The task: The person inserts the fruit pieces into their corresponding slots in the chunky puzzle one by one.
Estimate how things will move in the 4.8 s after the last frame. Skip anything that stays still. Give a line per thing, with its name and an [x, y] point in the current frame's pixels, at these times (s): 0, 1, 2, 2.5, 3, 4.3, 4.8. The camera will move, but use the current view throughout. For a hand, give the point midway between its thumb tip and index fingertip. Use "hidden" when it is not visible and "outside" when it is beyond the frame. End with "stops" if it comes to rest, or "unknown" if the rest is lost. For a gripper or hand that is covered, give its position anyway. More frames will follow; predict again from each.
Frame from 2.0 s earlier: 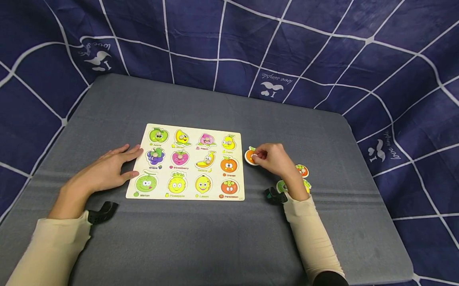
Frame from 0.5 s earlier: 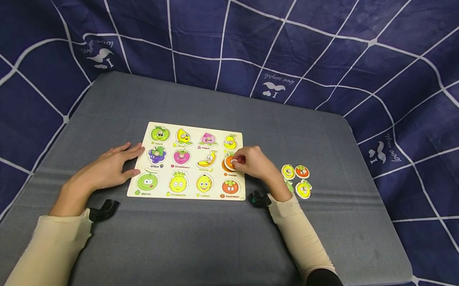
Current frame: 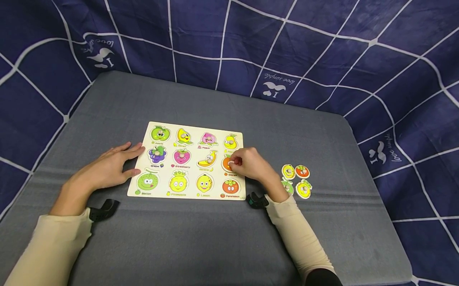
right hand: [228, 165] [228, 165] [238, 166] [251, 169] [265, 172] [283, 185] [287, 188]

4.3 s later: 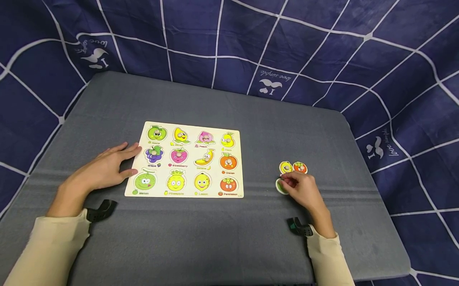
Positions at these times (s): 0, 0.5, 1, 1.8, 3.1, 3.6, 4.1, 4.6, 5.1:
green melon puzzle piece: [283, 186] [283, 186] [283, 185] [281, 183] [252, 181] [242, 181] [233, 181] [226, 181] [217, 180]
right hand: [281, 182] [285, 185] [285, 187] [283, 186] [252, 184] [242, 184] [234, 184] [226, 183] [217, 183]

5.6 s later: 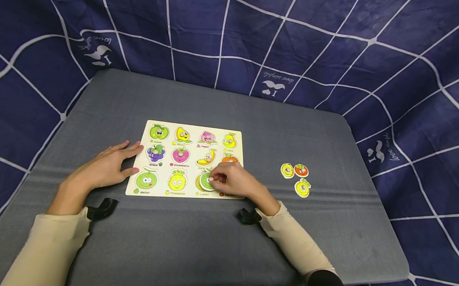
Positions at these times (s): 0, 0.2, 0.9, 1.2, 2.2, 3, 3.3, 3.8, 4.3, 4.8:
green melon puzzle piece: [208, 181] [203, 181] [191, 181] [185, 181] [169, 182] [157, 179] [156, 179] [150, 180] stops
right hand: [207, 183] [202, 183] [190, 183] [184, 183] [168, 183] [158, 180] [155, 180] [149, 181] [143, 180] [142, 180]

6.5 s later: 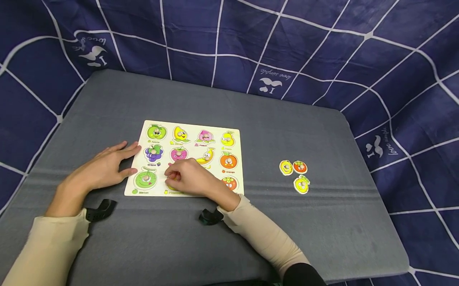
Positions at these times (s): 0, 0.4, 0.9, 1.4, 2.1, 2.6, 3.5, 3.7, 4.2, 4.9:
right hand: [161, 181] [169, 181] [180, 181] [195, 178] [212, 177] [224, 176] [243, 177] [249, 177] [263, 177] [277, 177]

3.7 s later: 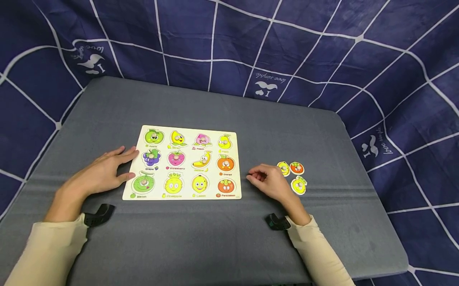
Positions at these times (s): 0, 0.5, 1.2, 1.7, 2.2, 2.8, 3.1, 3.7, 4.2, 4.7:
right hand: [246, 178] [260, 178] [274, 178] [284, 179] [295, 182] [298, 185] stops

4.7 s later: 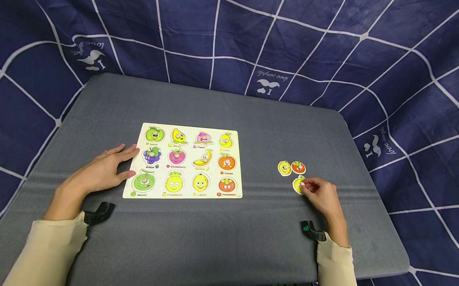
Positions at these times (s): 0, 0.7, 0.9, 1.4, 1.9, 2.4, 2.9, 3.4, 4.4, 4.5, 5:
yellow pineapple puzzle piece: [299, 185] [299, 184] [298, 184] [291, 182] [281, 182] [272, 181] [267, 180] [259, 179] [244, 179] [243, 179] [236, 179]
right hand: [303, 187] [303, 186] [301, 185] [295, 184] [284, 183] [274, 183] [268, 182] [259, 181] [244, 181] [243, 180] [235, 180]

